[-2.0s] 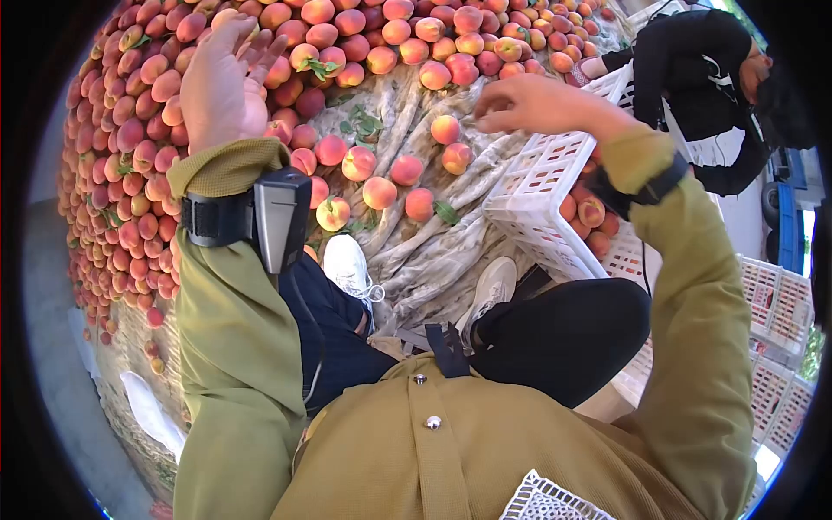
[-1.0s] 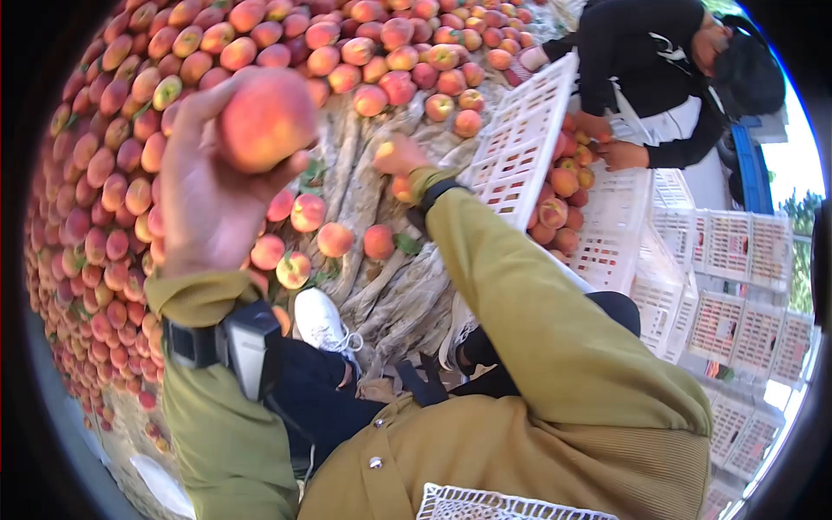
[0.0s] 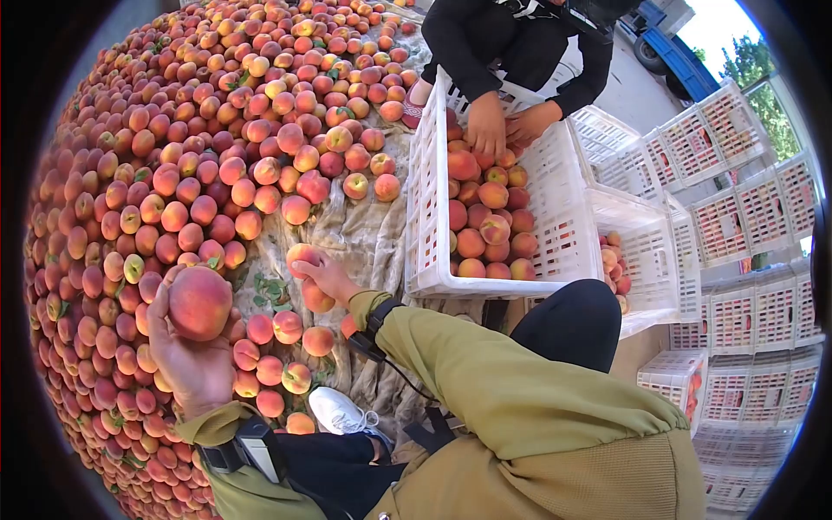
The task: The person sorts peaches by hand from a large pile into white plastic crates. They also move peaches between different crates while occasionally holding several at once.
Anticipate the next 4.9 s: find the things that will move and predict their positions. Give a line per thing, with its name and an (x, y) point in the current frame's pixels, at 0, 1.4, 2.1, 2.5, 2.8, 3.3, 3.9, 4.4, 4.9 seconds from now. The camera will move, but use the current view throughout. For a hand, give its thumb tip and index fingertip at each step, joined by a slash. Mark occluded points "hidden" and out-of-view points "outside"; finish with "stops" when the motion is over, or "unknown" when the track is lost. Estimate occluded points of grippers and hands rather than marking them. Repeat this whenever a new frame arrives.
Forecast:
red peach: (199, 303) (363, 265) (506, 131) (527, 166) hidden hidden hidden hidden hidden
red-yellow peach: (303, 260) (405, 356) (503, 188) (523, 191) hidden hidden hidden hidden hidden
red-yellow peach: (318, 295) (332, 304) (471, 157) hidden hidden hidden hidden hidden hidden
red peach: (350, 326) (350, 326) (350, 326) (350, 326) (350, 326) (351, 337) (335, 346) (351, 372) (444, 214)
orange-red peach: (317, 341) (317, 341) (317, 341) (317, 341) (317, 341) (317, 341) (315, 348) (322, 351) (460, 161)
left hand: (156, 290)/(177, 268) (359, 298)/(340, 223) (288, 265)/(257, 218) (220, 281)/(203, 253) (173, 294)/(160, 269) (118, 337)/(112, 315) (111, 343)/(111, 323) (117, 329)/(118, 308) (128, 320)/(128, 298)
right hand: (298, 267)/(304, 253) (401, 229)/(335, 265) (509, 127)/(478, 137) (532, 156)/(524, 165) (531, 155)/(535, 158) (334, 334)/(331, 309) (319, 348)/(322, 340) (326, 368)/(323, 343) (482, 163)/(438, 170)

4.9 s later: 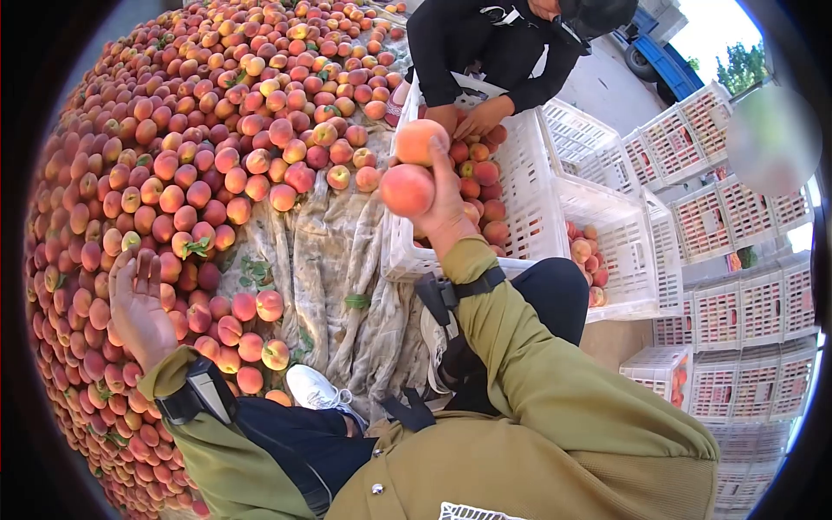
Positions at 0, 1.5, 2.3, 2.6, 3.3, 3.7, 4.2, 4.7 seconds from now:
handful of three peaches: hidden hidden hidden (224, 329) (224, 314) (202, 316) (222, 324) (291, 271)
left hand: (126, 266)/(129, 250) (110, 285)/(109, 270) (99, 313)/(99, 298) (106, 301)/(107, 287) (110, 301)/(109, 287) (114, 300)/(112, 286) (114, 296)/(113, 284) (126, 272)/(126, 258)
right hand: (437, 142)/(401, 151) (290, 224)/(289, 222) (252, 314)/(230, 300) (231, 329)/(219, 311) (199, 308)/(206, 296) (197, 332)/(203, 300) (212, 331)/(213, 318) (338, 216)/(267, 254)

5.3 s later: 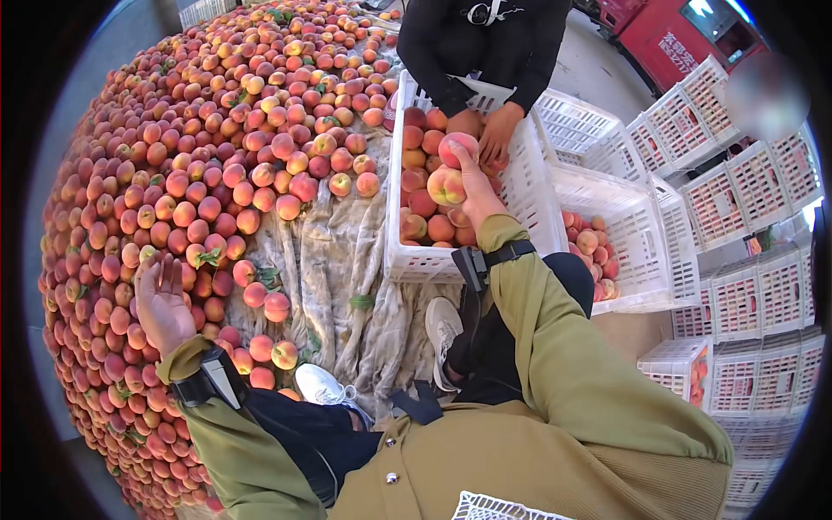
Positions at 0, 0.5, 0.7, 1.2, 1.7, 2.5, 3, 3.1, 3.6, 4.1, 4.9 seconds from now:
pair of peaches: hidden hidden hidden hidden (246, 295) (253, 301) (225, 258) (217, 243) (306, 225) (354, 134) (497, 185)
left hand: (150, 268)/(151, 254) (95, 331)/(93, 318) (169, 379)/(167, 372) (238, 349)/(222, 333) (249, 298)/(232, 289) (260, 298)/(248, 295) (250, 256)/(236, 245) (248, 243)/(233, 226) (312, 256)/(308, 170) (214, 371)/(204, 362) (284, 434)/(282, 429)
right hand: (454, 143)/(449, 150) (447, 141)/(446, 141) (409, 126)/(400, 122) (311, 220)/(309, 213) (299, 245)/(299, 233) (293, 273)/(289, 257) (274, 253)/(278, 229) (266, 215)/(271, 212) (297, 173)/(257, 176) (383, 90)/(313, 110) (488, 175)/(493, 160)

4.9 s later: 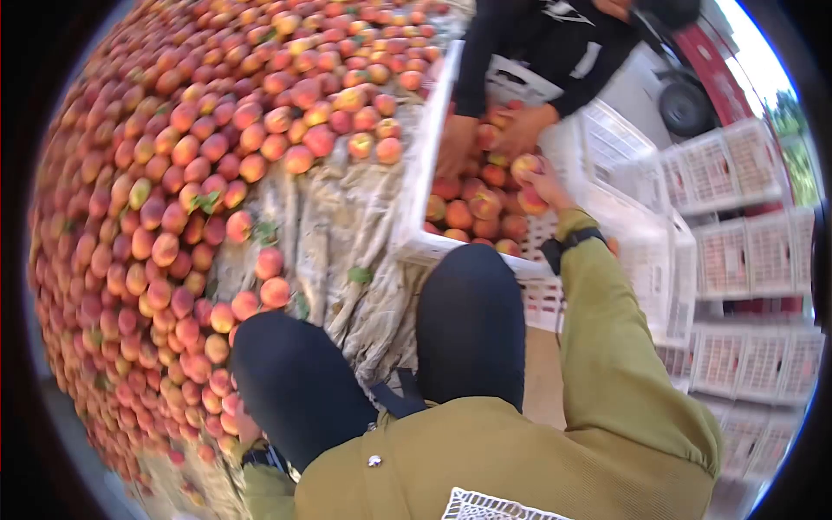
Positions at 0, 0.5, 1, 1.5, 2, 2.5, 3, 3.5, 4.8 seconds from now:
red-yellow peach: hidden (241, 308) (241, 308) (239, 289) (237, 256) (313, 221) (316, 226) (297, 291) (289, 214)
yellow peach: hidden (213, 350) (213, 350) (213, 350) (213, 350) (213, 350) (211, 318) (224, 252) (278, 124)
left hand: (258, 401)/(256, 395) (254, 388)/(242, 379) (251, 330)/(226, 326) (266, 285)/(244, 280) (237, 273)/(228, 236) (219, 355)/(191, 351) (230, 328)/(203, 322) (258, 281)/(228, 195) (172, 290)/(179, 289)
right hand: (523, 172)/(531, 158) (521, 156)/(520, 138) (312, 278)/(298, 246) (290, 287)/(278, 266) (278, 207)/(281, 202) (310, 175)/(295, 186) (311, 177)/(293, 192) (267, 206)/(262, 257) (294, 119)/(258, 151)

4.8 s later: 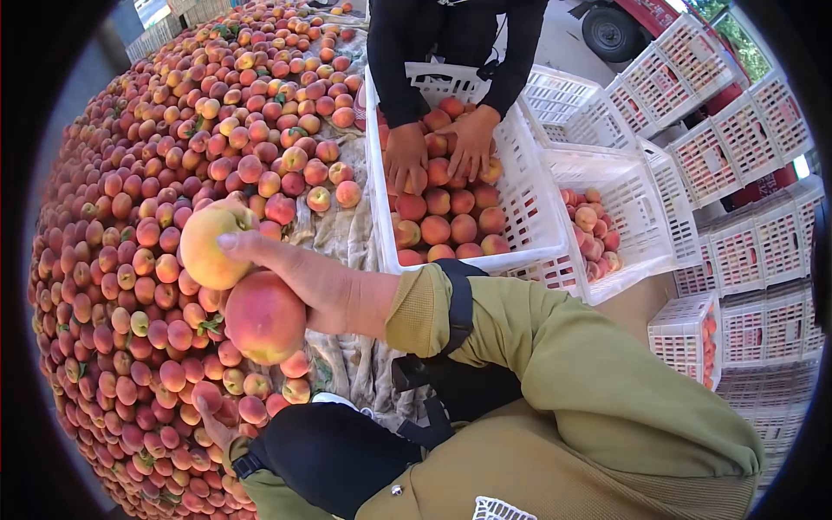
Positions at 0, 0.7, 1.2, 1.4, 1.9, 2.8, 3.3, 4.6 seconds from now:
red-yellow peach: (265, 316) (419, 226) (448, 230) hidden hidden hidden hidden hidden
yellow peach: (218, 244) (414, 194) (420, 211) (420, 211) hidden hidden hidden hidden
pair of peaches: (209, 399) (198, 414) (239, 366) (294, 282) (457, 232) (451, 215) (428, 208) hidden
left hand: (199, 398)/(205, 394) (144, 461)/(156, 383) (185, 394)/(199, 342) (284, 312)/(264, 257) (454, 235)/(418, 195) (249, 476)/(250, 474) (261, 460)/(261, 458) (252, 440)/(229, 431)
right hand: (230, 234)/(217, 266) (408, 191)/(412, 191) (426, 200)/(418, 196) (434, 203)/(375, 199) (507, 202)/(413, 209) (441, 207)/(444, 212) (416, 208)/(445, 203) (349, 238)/(324, 203)

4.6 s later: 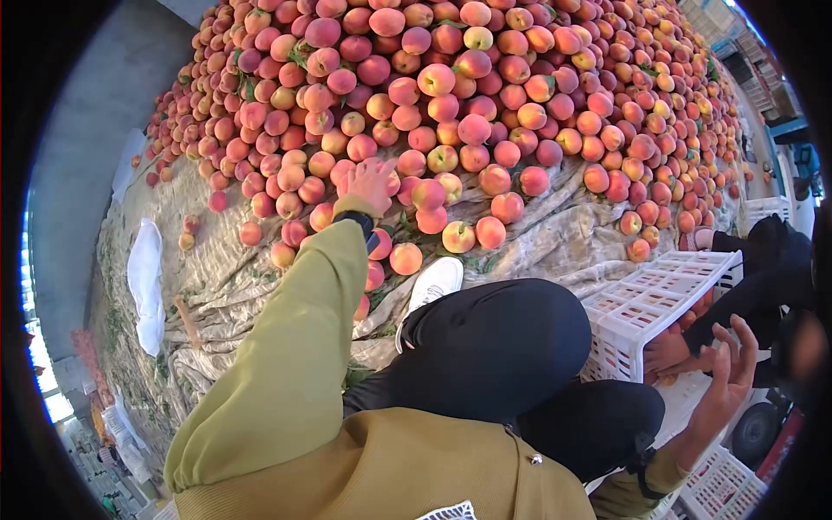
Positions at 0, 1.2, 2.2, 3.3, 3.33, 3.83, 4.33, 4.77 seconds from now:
orange-red peach: hidden (678, 304) (660, 307) (680, 318) (680, 317) (693, 311) (710, 408) (674, 418)
handful of three peaches: hidden hidden hidden hidden hidden (624, 143) (672, 245) (631, 208)
left hand: (383, 191)/(388, 161) (343, 198)/(326, 189) (440, 162)/(416, 129) (409, 166)/(374, 131) (414, 163)/(377, 125) (677, 245)/(634, 54) (675, 282)/(674, 145) (631, 256)/(638, 140)
right hand: (722, 347)/(735, 322) (704, 286)/(690, 264) (684, 288)/(669, 273) (704, 304)/(693, 288) (704, 303)/(693, 287) (725, 304)/(710, 282) (719, 416)/(719, 393) (688, 414)/(682, 406)

